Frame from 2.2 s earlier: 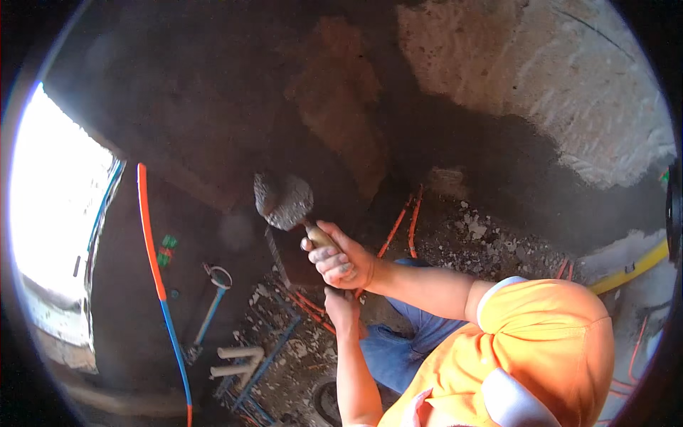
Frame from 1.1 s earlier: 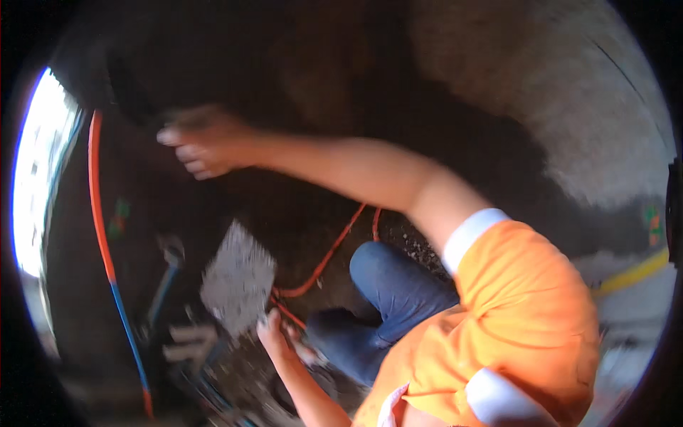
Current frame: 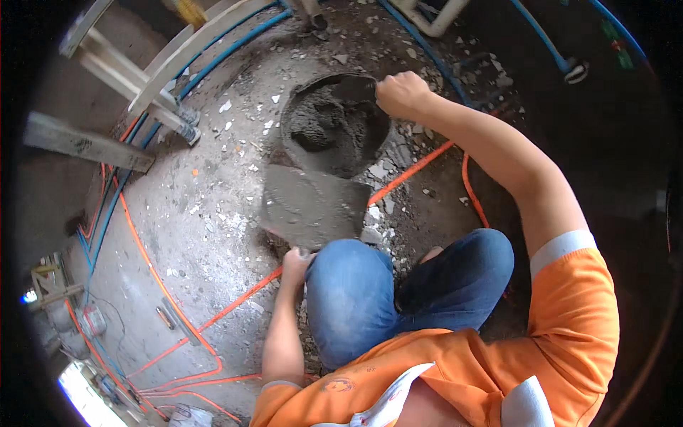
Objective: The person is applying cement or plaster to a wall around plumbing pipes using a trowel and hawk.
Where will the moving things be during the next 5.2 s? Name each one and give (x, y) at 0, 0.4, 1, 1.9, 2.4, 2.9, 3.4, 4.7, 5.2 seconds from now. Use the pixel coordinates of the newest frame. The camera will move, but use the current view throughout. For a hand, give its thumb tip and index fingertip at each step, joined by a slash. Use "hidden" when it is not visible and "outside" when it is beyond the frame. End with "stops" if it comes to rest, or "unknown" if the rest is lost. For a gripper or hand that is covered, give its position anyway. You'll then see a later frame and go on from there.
leaf-shaped trowel with wooden handle: (354, 91) (331, 141) (334, 154) (319, 149) (431, 82) (637, 187) (619, 216) hidden hidden
rectangular plastering hawk: (315, 208) (323, 198) (314, 165) (277, 219) (340, 95) (519, 83) (601, 175) (630, 145) (618, 112)
left hand: (316, 253)/(305, 255) (324, 244)/(317, 240) (325, 213)/(320, 215) (291, 268)/(285, 266) (350, 155)/(340, 158) (483, 156)/(474, 157) (554, 226)/(549, 223) (584, 174)/(580, 166) (573, 138)/(567, 137)
right hand: (386, 104)/(395, 103) (332, 156)/(345, 164) (348, 178)/(350, 163) (335, 158)/(345, 171) (428, 102)/(437, 101) (617, 243)/(618, 234) (595, 271)/(586, 270) unknown

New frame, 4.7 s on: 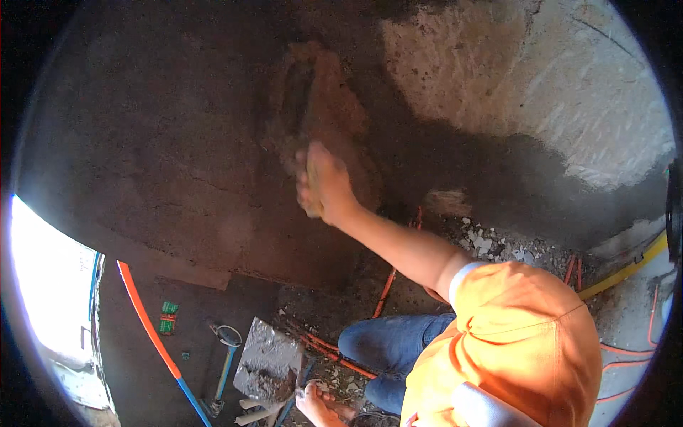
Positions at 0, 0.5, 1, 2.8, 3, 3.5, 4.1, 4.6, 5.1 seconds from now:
leaf-shaped trowel with wooden handle: (301, 101) (242, 78) (277, 82) (287, 131) (267, 91) (316, 141) (276, 76) (243, 149) (295, 198)
rectangular plastering hawk: (269, 363) (269, 381) (268, 374) (274, 387) (273, 389) (273, 379) (275, 375) (277, 375) (282, 364)
left hand: (310, 383)/(311, 386) (307, 397)/(310, 400) (305, 381)/(307, 384) (313, 400)/(315, 401) (313, 403)/(314, 403) (314, 396)/(316, 398) (316, 393)/(317, 394) (320, 397)/(318, 400) (321, 386)/(321, 389)
right hand: (316, 145)/(301, 162) (231, 86)/(226, 98) (268, 92)/(257, 104) (307, 170)/(314, 165) (291, 133)/(300, 126) (325, 169)/(330, 166) (294, 110)/(303, 110) (273, 180)/(280, 179) (318, 226)/(324, 224)

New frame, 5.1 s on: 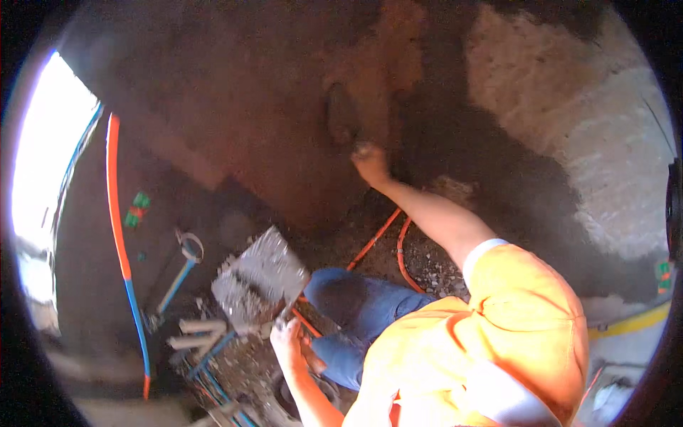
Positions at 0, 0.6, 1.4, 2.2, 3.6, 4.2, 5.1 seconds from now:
leaf-shaped trowel with wooden handle: (343, 115) (281, 267) (308, 277) (278, 89) (217, 106) (271, 251) (295, 231)
rectangular plastering hawk: (260, 283) (283, 261) (287, 273) (255, 298) (256, 298) (280, 279) (300, 242)
left hand: (296, 319)/(294, 322) (316, 298)/(311, 301) (331, 315)/(324, 316) (285, 338)/(281, 338) (285, 339)/(281, 340) (309, 310)/(305, 313) (319, 294)/(314, 290)
right hand: (353, 152)/(360, 152) (312, 284)/(319, 289) (343, 295)/(336, 300) (245, 131)/(253, 130) (212, 170)/(221, 167) (316, 287)/(320, 277) (350, 233)/(352, 220)

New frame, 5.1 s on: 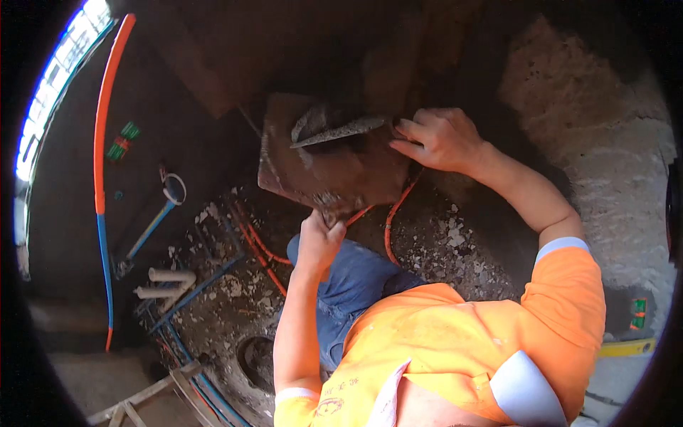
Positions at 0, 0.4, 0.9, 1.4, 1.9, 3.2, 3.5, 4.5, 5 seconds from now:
leaf-shaped trowel with wooden handle: (341, 131) (346, 51) outside (337, 32) (376, 4) (335, 32) (335, 35) (281, 83) (344, 168)
rectangular plastering hawk: (331, 158) (374, 176) (338, 176) (345, 169) (337, 172) (281, 208) (281, 208) (290, 195) (280, 207)
left hand: (342, 224)/(336, 219) (388, 232)/(384, 231) (363, 222)/(358, 226) (369, 218)/(363, 221) (360, 218)/(355, 223) (308, 248)/(308, 255) (308, 249)/(306, 256) (319, 244)/(313, 249) (317, 239)/(316, 246)
right hand: (406, 144)/(411, 130) (386, 68)/(386, 54) (408, 13)/(405, 2) (384, 24)/(386, 18) (422, 19)/(423, 11) (319, 61)/(310, 70) (346, 67)/(345, 73) (324, 96)/(340, 115) (384, 183)/(392, 180)

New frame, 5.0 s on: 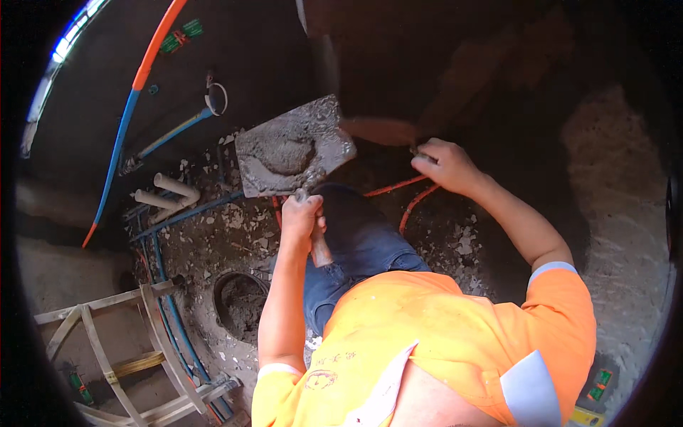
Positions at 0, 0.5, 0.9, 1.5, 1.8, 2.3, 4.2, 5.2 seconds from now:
leaf-shaped trowel with wooden handle: (379, 131) (344, 132) (344, 127) (328, 124) (408, 126) (494, 61) outside outside
rectangular plastering hawk: (292, 148) (335, 156) (346, 146) (320, 129) (356, 117) (348, 148) (206, 185) (309, 130)
left hand: (320, 198)/(317, 205) (349, 211)/(342, 214) (350, 211)/(345, 205) (347, 192)/(338, 195) (372, 183)/(363, 176) (348, 209)/(340, 205) (222, 224)/(225, 228) (306, 191)/(300, 194)
right hand: (418, 164)/(427, 165) (392, 141)/(399, 134) (389, 152)/(395, 144) (413, 150)/(395, 170) (415, 161)/(401, 177) (479, 94)/(467, 94) outside (430, 15)/(412, 47)

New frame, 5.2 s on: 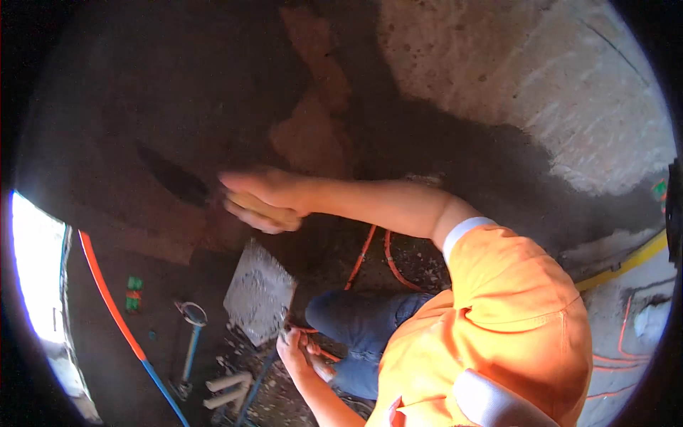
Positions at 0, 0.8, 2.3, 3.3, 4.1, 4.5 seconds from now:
leaf-shaped trowel with wooden handle: (178, 178) (304, 276) (341, 255) (359, 228) (365, 208) (376, 204)
rectangular plastering hawk: (259, 292) (252, 344) outside outside outside outside
left hand: (295, 331)/(294, 335) (286, 370)/(290, 374) outside outside outside outside
right hand: (227, 177)/(244, 208) (349, 263)/(337, 262) (352, 256)/(360, 262) (368, 235)/(375, 240) (370, 215)/(377, 221) (381, 210)/(384, 215)

